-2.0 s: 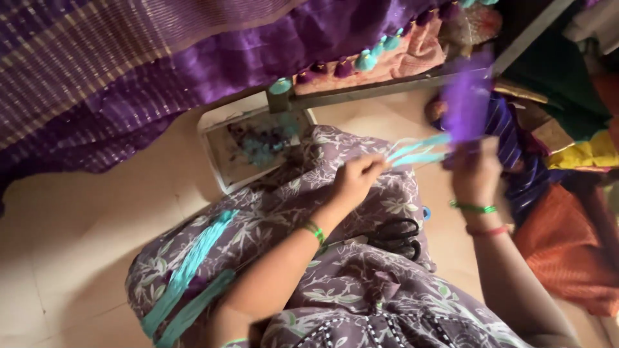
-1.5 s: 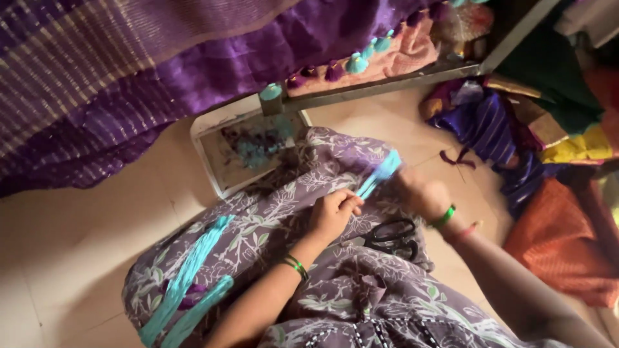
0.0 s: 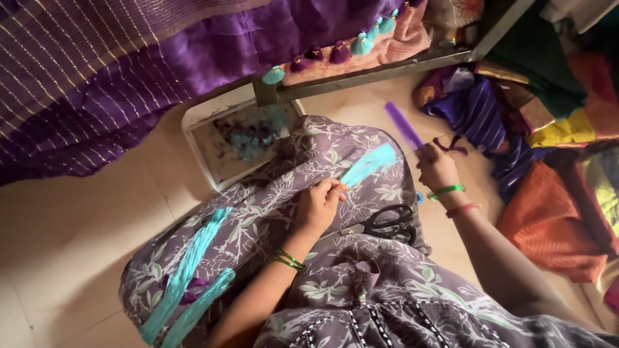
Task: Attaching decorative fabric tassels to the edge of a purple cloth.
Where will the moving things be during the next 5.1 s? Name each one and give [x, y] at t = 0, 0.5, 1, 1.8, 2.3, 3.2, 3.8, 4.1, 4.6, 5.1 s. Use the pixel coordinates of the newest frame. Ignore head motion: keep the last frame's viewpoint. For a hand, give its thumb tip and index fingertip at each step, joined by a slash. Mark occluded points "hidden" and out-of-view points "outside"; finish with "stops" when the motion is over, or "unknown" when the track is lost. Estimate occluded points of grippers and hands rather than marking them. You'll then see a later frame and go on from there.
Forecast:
purple plastic comb: [410, 133] [384, 174] [317, 232] stops
short turquoise thread bundle with needle: [366, 166] [365, 165] [376, 155] [408, 126] [376, 159] [295, 155] [276, 156] [279, 169] [277, 144] [288, 123]
purple cloth with gold stripes and tassels: [169, 41] [169, 41] [169, 41] [169, 41] [180, 42] [173, 36] [169, 38] [161, 36] [173, 40] [183, 46]
left hand: [343, 186]/[342, 189] [338, 185]/[337, 188] [295, 160]/[293, 160] [290, 139]/[278, 127] [309, 80]/[309, 89] [272, 128]/[270, 133] [270, 118]/[281, 122] [272, 116]/[289, 132] [275, 103]/[295, 133] [275, 102]/[301, 107]
right hand: [417, 155]/[413, 153] [412, 176]/[407, 168] [391, 181]/[382, 170] [482, 58]/[476, 67] [405, 116]/[403, 112] [303, 126]/[297, 125] [291, 129]/[288, 118] [307, 132]/[300, 108] [288, 105]/[294, 98] [324, 56]/[326, 58]

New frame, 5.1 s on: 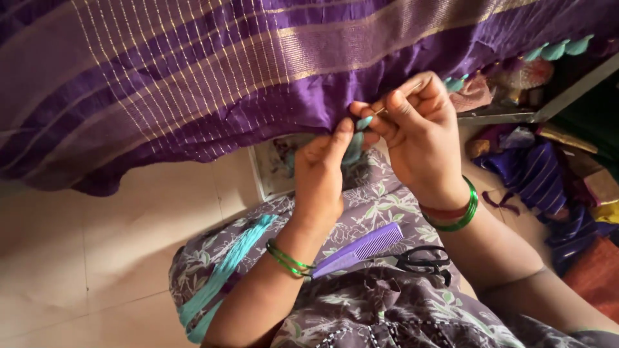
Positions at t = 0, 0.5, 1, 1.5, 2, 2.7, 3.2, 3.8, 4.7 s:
purple plastic comb: [359, 249] [359, 249] [359, 249] [359, 249] [359, 249] [349, 251] [367, 209] [418, 132] [408, 148]
short turquoise thread bundle with needle: [355, 143] [389, 100] [416, 149] [343, 149] [345, 157] [333, 149] [332, 155] [335, 165] [337, 154]
left hand: [347, 124]/[367, 131] [341, 121]/[358, 131] [351, 144]/[350, 132] [340, 143]/[353, 144] [325, 135]/[327, 127] [339, 122]/[350, 129] [339, 123]/[348, 133] [337, 127]/[346, 133] [335, 126]/[340, 137]
right hand: [400, 92]/[402, 94] [542, 31]/[541, 44] outside/[581, 134] [379, 164]/[359, 168] [348, 134]/[342, 138] [367, 253]/[353, 242] [377, 230]/[348, 194] [402, 145]/[385, 143] [389, 152]/[384, 156]

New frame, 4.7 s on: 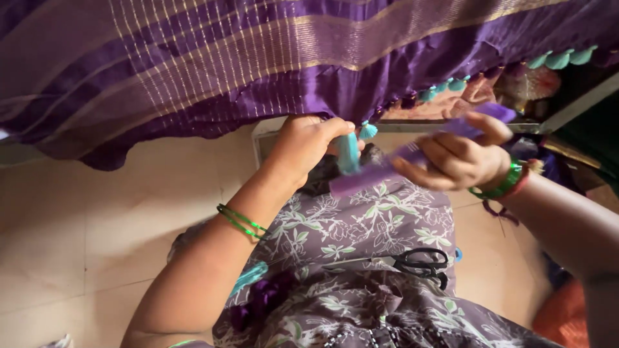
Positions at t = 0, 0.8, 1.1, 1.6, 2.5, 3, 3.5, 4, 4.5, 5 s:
purple plastic comb: [422, 151] [364, 235] stops
short turquoise thread bundle with needle: [347, 153] [359, 161] [353, 154] [354, 138] [355, 166] [355, 163] [360, 147] [355, 145] [356, 177] [354, 148]
short gold thread: hidden hidden hidden hidden hidden hidden [359, 174] [354, 142] [341, 147] [343, 168]
left hand: [347, 125]/[351, 137] [357, 144]/[367, 148] [354, 161]/[363, 160] [352, 144]/[353, 143] [358, 138]/[364, 138] [356, 138]/[360, 137] [354, 133]/[365, 136] [340, 129]/[352, 130] [351, 136]/[361, 139] [346, 132]/[358, 135]
right hand: [399, 154]/[395, 158] [382, 228]/[374, 210] [363, 132]/[354, 140] [359, 141]/[355, 130] [547, 48]/[537, 55] [534, 55]/[519, 61] [375, 191]/[374, 184] [605, 136]/[596, 137] [357, 192]/[341, 158] [352, 191]/[359, 156]

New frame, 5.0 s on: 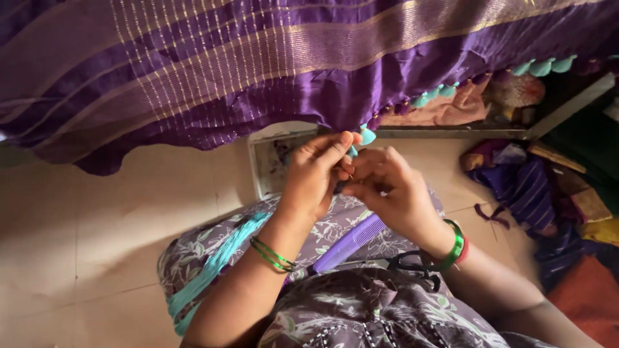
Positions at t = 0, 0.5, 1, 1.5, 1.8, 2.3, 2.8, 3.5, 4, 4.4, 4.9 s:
short turquoise thread bundle with needle: [353, 153] [351, 150] [337, 168] [325, 172] [319, 142] [327, 174] [307, 163] [328, 174] [338, 157] [345, 142] [347, 153]
purple cloth with gold stripes and tassels: [300, 66] [303, 67] [308, 67] [289, 67] [281, 65] [289, 60] [296, 66] [295, 66] [303, 62] stops
short gold thread: [342, 172] [362, 177] [359, 151] [336, 137] [321, 127] [336, 140] [337, 141] [339, 143] [344, 139] stops
left hand: [346, 137]/[357, 140] [344, 136]/[355, 138] [346, 142]/[352, 146] [338, 146]/[343, 149] [324, 139]/[324, 132] [335, 146]/[336, 140] [332, 146]/[328, 142] [329, 150]/[331, 140] [336, 141]/[330, 139] [346, 147]/[339, 143] [339, 142]/[332, 140]
right hand: [351, 194]/[358, 160] [379, 188]/[374, 178] [391, 184]/[391, 170] [343, 129]/[329, 126] [325, 126]/[322, 119] [341, 147]/[338, 129] [334, 137]/[317, 132] [377, 151]/[360, 151] [339, 127]/[332, 121] [357, 135]/[356, 135] [353, 141]/[353, 139]

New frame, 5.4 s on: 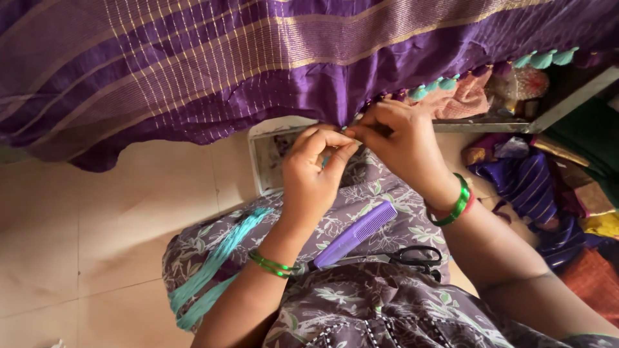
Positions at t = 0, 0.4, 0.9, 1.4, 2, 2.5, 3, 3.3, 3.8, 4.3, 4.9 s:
short gold thread: [348, 136] [352, 128] [349, 134] [346, 140] [354, 136] [351, 132] [346, 129] [352, 131] [350, 129] [353, 136] [365, 142]
left hand: [353, 144]/[347, 141] [352, 146]/[352, 142] [338, 145]/[339, 141] [350, 149]/[350, 148] [364, 154]/[360, 145] [332, 141]/[335, 130] [329, 127]/[322, 134] [340, 128]/[341, 130] [348, 136]/[344, 135] [350, 140]/[344, 137] [341, 134]/[334, 141]
right hand: [355, 131]/[360, 127] [377, 123]/[367, 117] [361, 142]/[347, 128] [380, 129]/[380, 119] [367, 137]/[368, 134] [368, 135]/[370, 125] [383, 139]/[357, 132] [371, 138]/[362, 127] [363, 127]/[360, 96] [363, 132]/[359, 123] [390, 136]/[398, 136]

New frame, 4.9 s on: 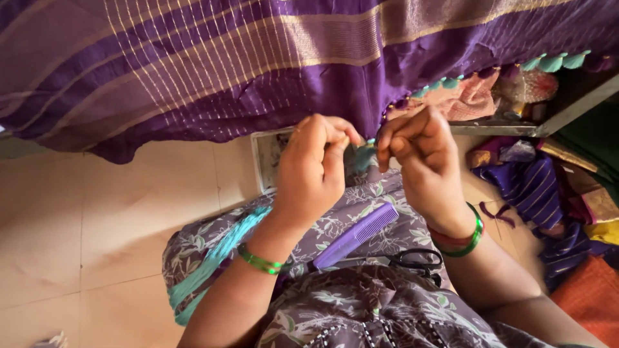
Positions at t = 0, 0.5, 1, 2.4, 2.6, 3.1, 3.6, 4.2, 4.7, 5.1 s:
short turquoise thread bundle with needle: [362, 158] [362, 158] [362, 158] [350, 161] [351, 125] [347, 145] [348, 153] [342, 157] [326, 159] [355, 175]
black-handled scissors: [396, 260] [396, 260] [391, 264] [430, 185] [433, 193] [453, 183] [447, 145] [418, 134] [414, 232] [395, 251]
short gold thread: [368, 144] [359, 154] [344, 141] [336, 132] [336, 133] hidden hidden hidden hidden hidden
left hand: [344, 135]/[337, 142] [352, 170]/[350, 161] [340, 157]/[338, 156] [326, 143]/[324, 144] [324, 146]/[320, 150] [338, 119]/[334, 111] [345, 135]/[353, 130] [342, 137]/[351, 135] [323, 143]/[332, 143] [342, 152]/[358, 153]
right hand: [393, 138]/[402, 138] [371, 169]/[367, 165] [396, 259]/[387, 248] [456, 227]/[447, 217] [460, 225]/[442, 216] [463, 222]/[465, 195] [462, 198]/[470, 153] [443, 178]/[447, 147] [437, 254]/[426, 234] [360, 215]/[349, 193]

